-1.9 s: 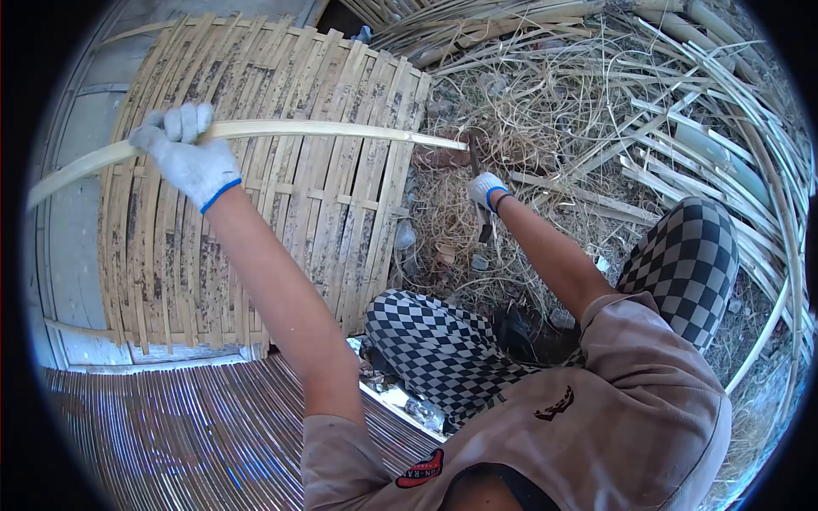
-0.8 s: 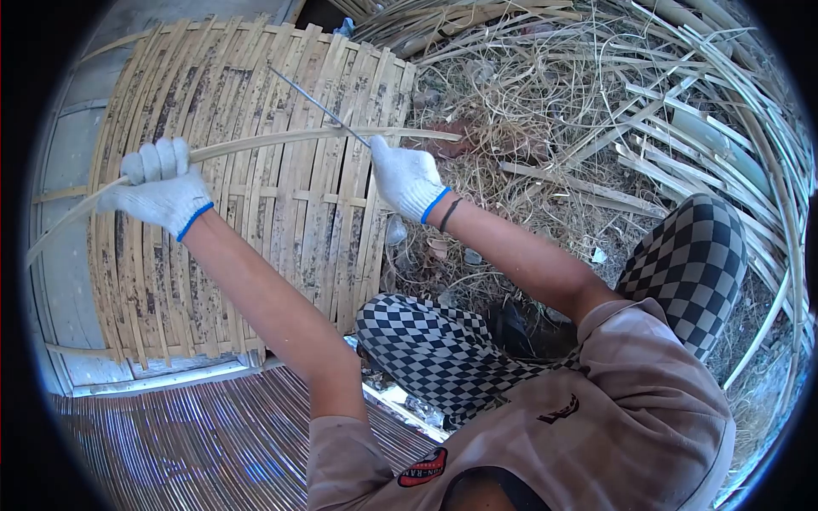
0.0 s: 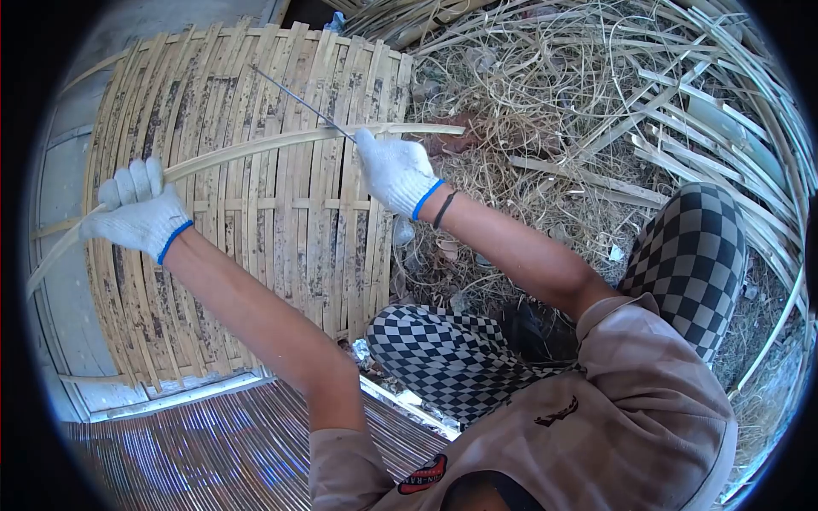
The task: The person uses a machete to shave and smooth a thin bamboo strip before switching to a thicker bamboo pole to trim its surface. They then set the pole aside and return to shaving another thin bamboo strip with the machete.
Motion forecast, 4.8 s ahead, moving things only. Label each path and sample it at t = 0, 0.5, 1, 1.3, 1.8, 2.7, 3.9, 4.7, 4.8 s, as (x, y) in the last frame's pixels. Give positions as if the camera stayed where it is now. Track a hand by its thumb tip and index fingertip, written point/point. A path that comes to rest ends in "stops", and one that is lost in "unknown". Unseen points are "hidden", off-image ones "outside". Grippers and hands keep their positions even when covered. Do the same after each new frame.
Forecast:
machete: (339, 129) (351, 130) (434, 137) (425, 133) (457, 159) (455, 157) (463, 210) (322, 417) (322, 417)
thin bamboo strip: (243, 149) (245, 148) (253, 140) (256, 127) (230, 169) (234, 181) (215, 254) (275, 197) (300, 172)
left hand: (75, 240)/(118, 212) (76, 239)/(120, 215) (75, 232)/(118, 209) (74, 194)/(114, 191) (89, 262)/(127, 238) (104, 269)/(139, 249) (244, 212)/(281, 204) (316, 214)/(330, 197) (377, 203)/(383, 185)
right hand: (372, 149)/(375, 151) (393, 160)/(392, 148) (439, 160)/(440, 148) (433, 160)/(439, 155) (450, 175)/(455, 168) (448, 169)/(452, 166) (454, 176)/(464, 152) (472, 311)/(482, 314) (476, 302)/(484, 308)

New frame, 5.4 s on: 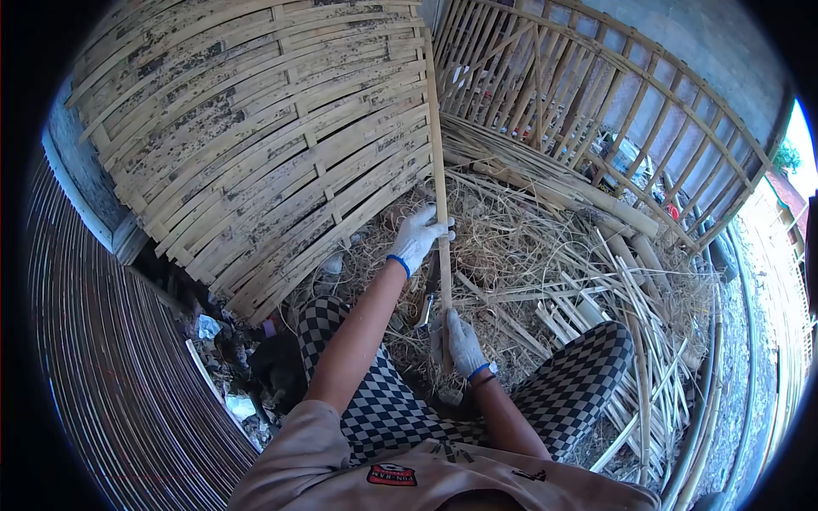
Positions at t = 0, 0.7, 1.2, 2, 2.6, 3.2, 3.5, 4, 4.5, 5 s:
thin bamboo strip: (438, 166) (440, 173) (518, 139) (634, 296) hidden hidden hidden hidden hidden hidden
wide bamboo strip with node: (643, 377) (643, 377) (643, 377) (643, 377) (643, 377) (643, 377) (643, 377) (648, 391) (633, 395) (660, 397)
narrow pale bamboo strip: hidden hidden hidden hidden (573, 346) (576, 349) (578, 354) (585, 362) stops
left hand: (446, 225)/(448, 210) (446, 229)/(447, 214) (482, 216)/(480, 194) (437, 204)/(439, 200) (299, 193)/(306, 187) (297, 193)/(302, 189) (303, 196)/(305, 191) (290, 202)/(295, 196) (295, 194)/(298, 191) (286, 194)/(294, 190)
right hand: (452, 311)/(437, 329) (430, 346)/(437, 360) (508, 278)/(510, 288) (627, 321)/(630, 327) (573, 349)/(584, 342) (571, 351)/(577, 352) (575, 358)/(584, 356) (642, 401)/(652, 401) (622, 416)/(634, 413) (660, 414)/(659, 411)

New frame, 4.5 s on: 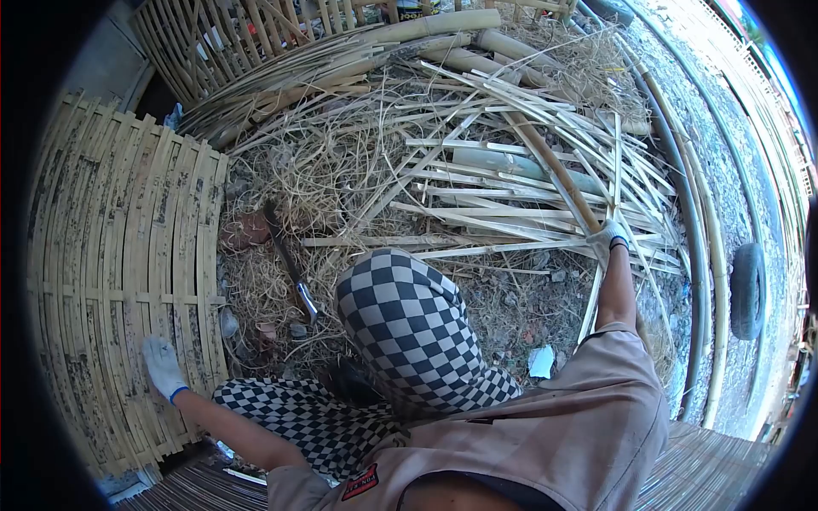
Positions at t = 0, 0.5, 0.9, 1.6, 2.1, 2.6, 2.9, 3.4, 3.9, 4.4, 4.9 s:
machete: (290, 262) (290, 262) (290, 262) (290, 262) (290, 262) (290, 262) (285, 255) (299, 251) (282, 234) (181, 187) (161, 191)
wide bamboo strip with node: (587, 215) (616, 231) (521, 175) (172, 303) (152, 351) (129, 417) (95, 377) (73, 313) (65, 294) (75, 289) (80, 292)
left hand: (145, 349)/(147, 337) (143, 354)/(145, 339) (145, 321)/(151, 303) (105, 340)/(111, 308) (98, 409)/(105, 392) unknown
right hand: (590, 241)/(603, 228) (631, 245)/(627, 240) (602, 193)/(605, 193) (272, 257)/(271, 245) (270, 256)/(266, 241) (227, 265)/(223, 242) (257, 322)/(270, 299) (301, 310)/(309, 289) (262, 282)/(280, 278) (136, 292)/(152, 282) (130, 275)/(136, 253)

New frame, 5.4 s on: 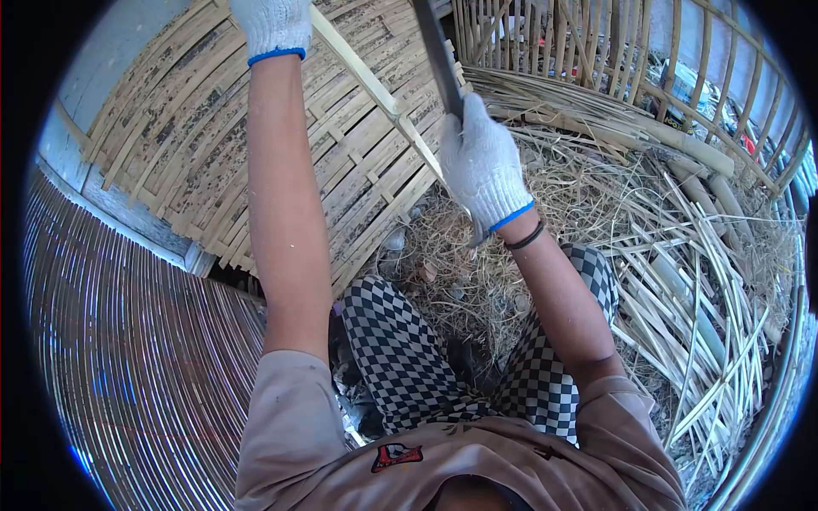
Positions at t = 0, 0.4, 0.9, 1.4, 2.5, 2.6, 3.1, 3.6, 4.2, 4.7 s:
machete: (450, 96) (445, 100) (421, 108) (418, 152) (408, 156) (404, 147) (428, 176) (433, 181) (426, 122) (429, 128)
wide bamboo strip with node: (390, 110) (383, 114) (380, 114) (386, 122) (376, 132) (384, 136) (377, 145) (376, 139) (402, 127) (407, 125)
left hand: outside outside outside outside outside/(234, 5) outside/(237, 13) (204, 9)/(226, 16) (286, 41)/(303, 50) (344, 50)/(363, 67) (367, 60)/(378, 77)
right hand: (450, 128)/(459, 126) (447, 139)/(458, 132) (429, 150)/(441, 146) (433, 190)/(440, 180) (418, 196)/(424, 185) (415, 197)/(425, 186) (430, 208)/(436, 197) (439, 212)/(448, 202) (440, 133)/(453, 133) (442, 140)/(456, 143)

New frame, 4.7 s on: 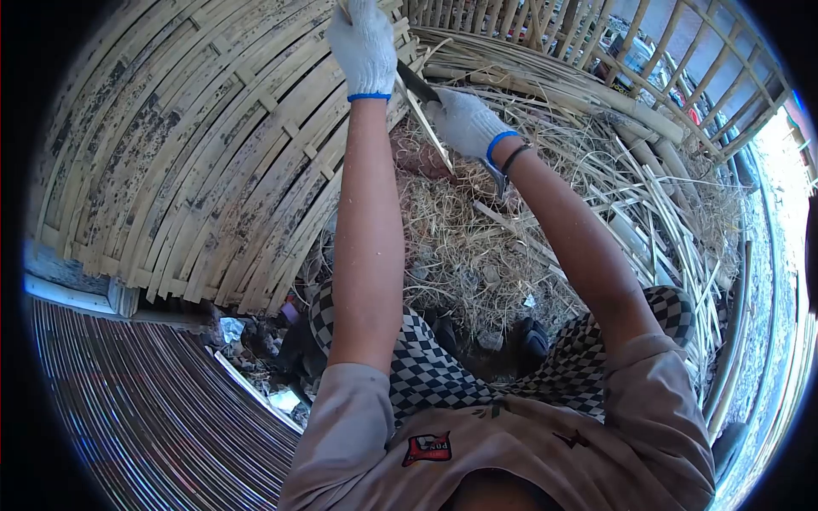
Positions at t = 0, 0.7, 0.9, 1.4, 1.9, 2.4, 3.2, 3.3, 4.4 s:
machete: (422, 89) (422, 104) (420, 96) (373, 103) (403, 106) (411, 121) (440, 154) (410, 141) (451, 169)
wide bamboo strip with node: (400, 84) (395, 58) (392, 39) (334, 65) (363, 49) (364, 78) (369, 84) (360, 88) (319, 110)
left hand: outside/(364, 17) outside outside (270, 21)/(294, 24) outside/(325, 17) (313, 12)/(309, 50) (319, 20)/(314, 59) (310, 27)/(303, 64) (261, 69)/(261, 100)
right hand: (431, 104)/(441, 108) (439, 130)/(448, 133) (437, 123)/(444, 120) (399, 130)/(405, 124) (418, 142)/(426, 137) (426, 165)/(433, 154) (445, 175)/(451, 170) (433, 169)/(438, 165) (459, 190)/(464, 183)

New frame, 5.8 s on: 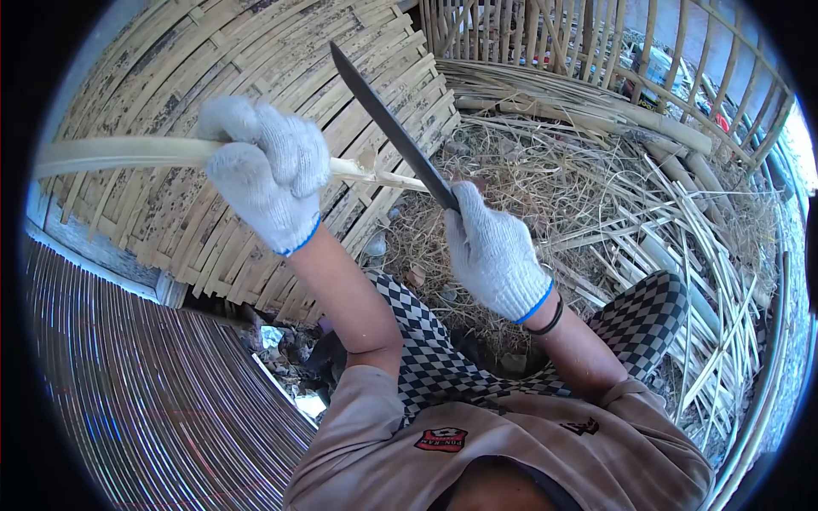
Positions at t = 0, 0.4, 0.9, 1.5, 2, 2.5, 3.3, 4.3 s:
machete: (419, 164) (415, 190) (413, 174) (415, 190) (418, 191) (395, 195) (427, 189) (467, 193)
wide bamboo strip with node: (351, 170) (372, 186) (373, 188) (369, 189) (384, 188) (353, 189) (334, 188) (288, 212)
left hand: (213, 167)/(254, 135) (217, 189)/(272, 180) (228, 217)/(272, 182) (210, 220)/(265, 194) (206, 239)/(272, 194) (175, 242)/(236, 203) (154, 250)/(224, 212) (176, 193)/(174, 216)
right hand: (451, 220)/(456, 200) (448, 240)/(457, 227) (444, 236)/(457, 223) (437, 232)/(446, 220) (440, 234)/(449, 224) (432, 244)/(435, 229) (447, 229)/(451, 216) (476, 216)/(476, 208)

